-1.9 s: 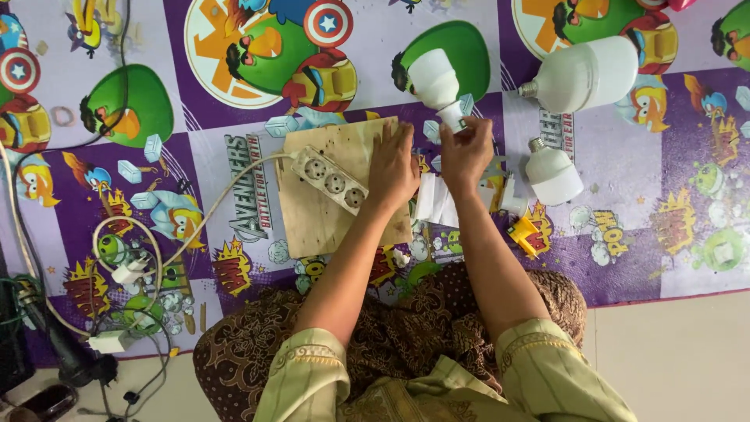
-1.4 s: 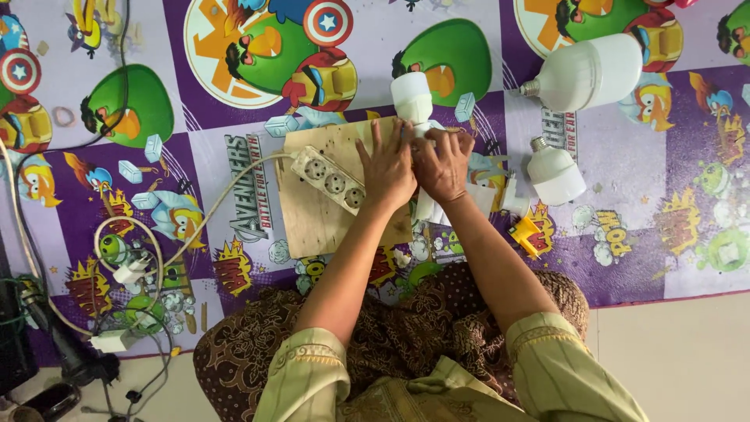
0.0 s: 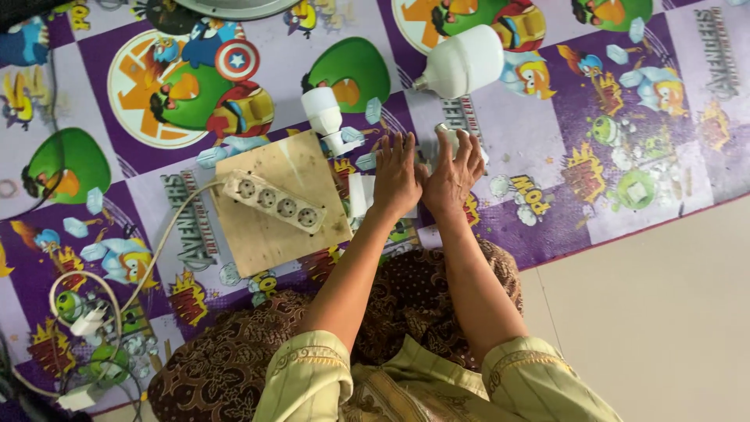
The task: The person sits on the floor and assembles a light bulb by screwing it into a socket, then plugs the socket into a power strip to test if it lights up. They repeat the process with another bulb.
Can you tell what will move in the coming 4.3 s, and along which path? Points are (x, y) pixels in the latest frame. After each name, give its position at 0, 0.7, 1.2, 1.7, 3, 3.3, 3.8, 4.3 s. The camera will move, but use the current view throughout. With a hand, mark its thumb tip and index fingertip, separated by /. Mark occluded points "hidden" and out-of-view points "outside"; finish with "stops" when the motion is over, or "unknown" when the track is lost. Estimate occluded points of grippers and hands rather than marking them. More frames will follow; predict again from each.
medium white LED bulb: (464, 148) (445, 137) (364, 197) (309, 227) (327, 236) (319, 225) (336, 238) (321, 228)
left hand: (422, 166)/(408, 135) (432, 160)/(409, 124) (340, 203)/(334, 199) (268, 229)/(277, 224) (300, 236)/(309, 227) (292, 228)/(297, 223) (352, 264)/(311, 217) (341, 244)/(297, 219)
right hand: (420, 167)/(441, 132) (436, 163)/(461, 124) (379, 217)/(381, 172) (340, 244)/(352, 229) (336, 212)/(335, 208) (326, 243)/(324, 234) (341, 215)/(337, 206) (326, 242)/(323, 233)

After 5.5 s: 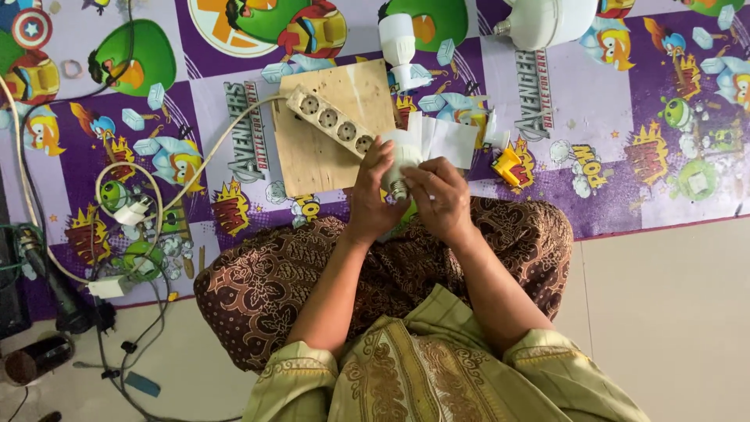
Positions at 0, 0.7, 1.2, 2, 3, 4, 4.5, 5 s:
medium white LED bulb: (401, 159) (403, 181) (398, 176) (393, 173) (399, 169) (401, 172) (397, 170) (392, 163)
small white tissue wad: (430, 197) (444, 171) (442, 179) (432, 188) (436, 180) (443, 174) (440, 186) (437, 178)
left hand: (412, 188)/(393, 155) (416, 203)/(393, 153) (411, 195)/(392, 152) (393, 180)/(390, 150) (401, 177)/(386, 143) (409, 189)/(389, 146) (411, 185)/(388, 143) (408, 177)/(379, 138)
right hand: (413, 175)/(408, 170) (423, 158)/(416, 149) (423, 165)/(417, 156) (412, 173)/(415, 171) (423, 166)/(421, 157) (424, 162)/(423, 157) (425, 164)/(423, 161) (420, 159)/(419, 153)

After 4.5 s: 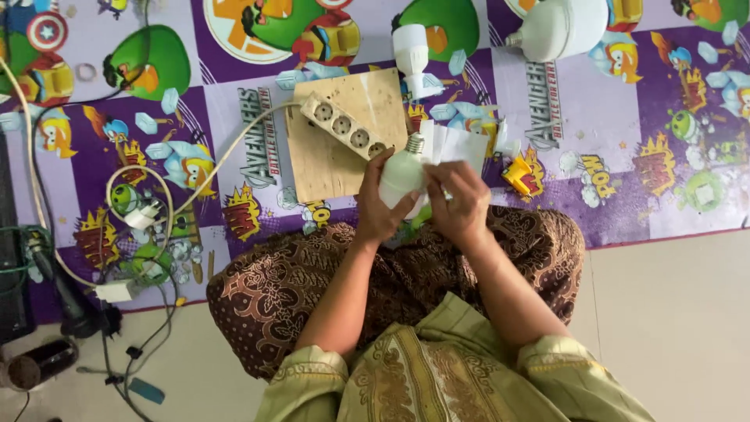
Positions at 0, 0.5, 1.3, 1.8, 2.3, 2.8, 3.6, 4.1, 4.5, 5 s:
medium white LED bulb: (402, 176) (398, 169) (398, 164) (401, 163) (409, 154) (412, 165) (392, 160) (393, 168) (396, 174) (388, 167)
small white tissue wad: (445, 191) (442, 183) (435, 176) (435, 183) hidden hidden (466, 174) (442, 171) (445, 169) (432, 180)
left hand: (416, 190)/(393, 149) (413, 183)/(384, 144) (418, 185)/(380, 141) (420, 181)/(380, 147) (417, 180)/(393, 154) (425, 183)/(400, 162) (392, 178)/(383, 147) (398, 184)/(378, 144) (395, 193)/(378, 143) (381, 178)/(381, 149)
right hand: (430, 170)/(428, 167) (426, 164)/(424, 159) (422, 157)/(421, 149) (421, 165)/(420, 161) (409, 169)/(407, 166) (414, 162)/(414, 162) (445, 159)/(447, 157) (423, 158)/(422, 156) (424, 157)/(422, 153) (407, 164)/(407, 160)

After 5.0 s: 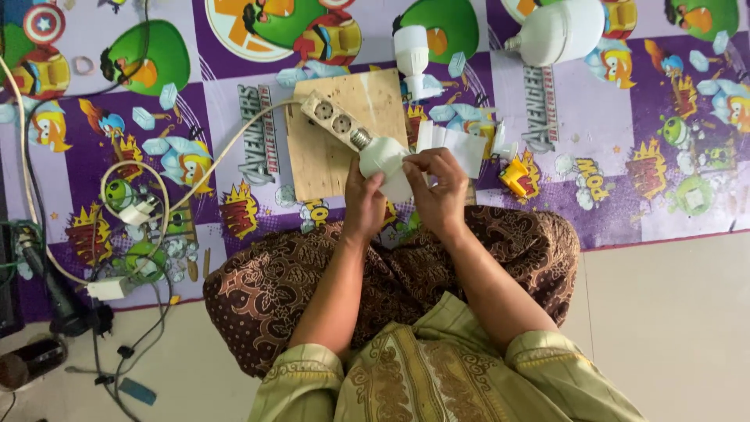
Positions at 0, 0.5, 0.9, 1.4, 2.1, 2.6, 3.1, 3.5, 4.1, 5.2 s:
medium white LED bulb: (387, 165) (385, 173) (388, 162) (389, 180) (370, 171) (386, 171) (392, 164) (397, 171) (397, 163) (379, 158)
small white tissue wad: (430, 179) (424, 185) (419, 190) hidden hidden hidden hidden hidden hidden (435, 152)
left hand: (379, 176)/(379, 148) (381, 176)/(376, 149) (389, 169)/(375, 143) (391, 181)/(376, 148) (371, 169)/(356, 155) (373, 173)/(374, 151) (382, 171)/(382, 155) (396, 179)/(394, 161) (390, 168)/(394, 153) (380, 164)/(367, 146)
right hand: (406, 163)/(406, 159) (414, 160)/(410, 158) (403, 177)/(406, 173) (419, 168)/(417, 165) (392, 197)/(391, 194) (420, 163)/(415, 162) (419, 190)/(435, 138) (415, 187)/(426, 150) (411, 174)/(417, 145) (437, 157)/(437, 152)

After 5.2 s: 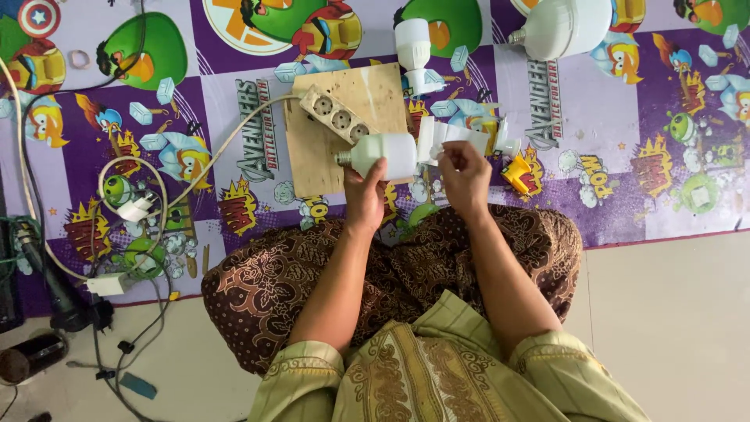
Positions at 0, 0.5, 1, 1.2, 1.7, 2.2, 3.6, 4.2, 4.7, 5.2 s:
medium white LED bulb: (382, 156) (399, 168) (401, 172) (392, 160) (404, 172) (393, 157) (463, 164) (508, 141) (507, 157) (507, 157)
white plug-in socket with switch: (507, 140) (507, 140) (507, 140) (507, 140) (507, 140) (507, 140) (503, 140) (502, 128) (438, 146) (447, 157)
small white tissue wad: (438, 150) (434, 145) (433, 150) (437, 175) (431, 150) (417, 183) hidden hidden hidden hidden
left hand: (383, 163)/(370, 144) (391, 178)/(387, 141) (385, 180)/(391, 147) (386, 168)/(384, 149) (383, 180)/(394, 151) (386, 175)/(388, 153) (460, 187)/(424, 155) (477, 153)/(453, 123) (433, 167)/(421, 140) (448, 177)/(438, 147)
right hand: (441, 155)/(441, 150) (438, 141)/(425, 147) (441, 151)/(433, 151) (424, 167)/(421, 159) (442, 154)/(432, 153) (424, 175)/(418, 179) (521, 142)/(519, 133) (506, 145)/(506, 142) (459, 154)/(453, 142) (450, 149)/(451, 136)

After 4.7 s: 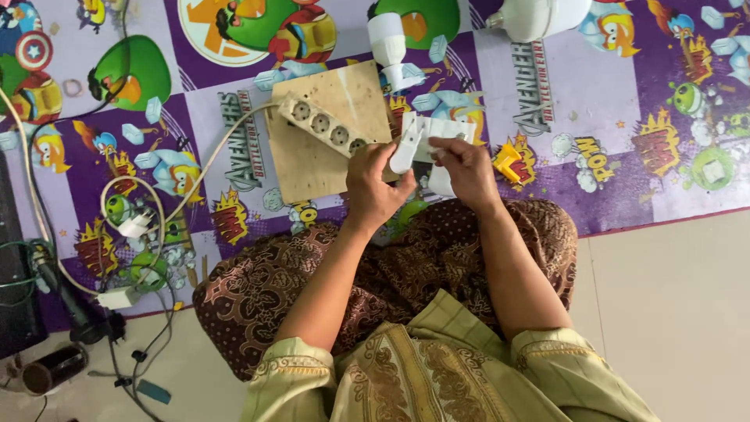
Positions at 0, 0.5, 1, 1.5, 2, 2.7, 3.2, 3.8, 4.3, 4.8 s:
white plug-in socket with switch: (408, 148) (413, 159) (413, 162) (402, 166) (399, 166) (396, 162) (400, 161) (396, 149) (395, 158) (400, 162)
small white tissue wad: hidden hidden (425, 156) (430, 185) (432, 172) (412, 170) (417, 159) (425, 187) (398, 170) (409, 170)
left hand: (410, 168)/(395, 142) (424, 178)/(411, 149) (427, 181)/(408, 151) (417, 180)/(399, 148) (412, 177)/(393, 148) (392, 169)/(395, 150) (392, 163)/(399, 142) (393, 165)/(393, 140) (378, 161)/(389, 146) (382, 163)/(392, 151)
right hand: (438, 153)/(432, 141) (424, 150)/(423, 136) (427, 152)/(428, 145) (413, 167)/(413, 165) (416, 158)/(415, 154) (412, 161)/(414, 160) (416, 163)/(417, 157) (406, 172)/(407, 169) (400, 172)/(407, 166) (410, 165)/(414, 164)

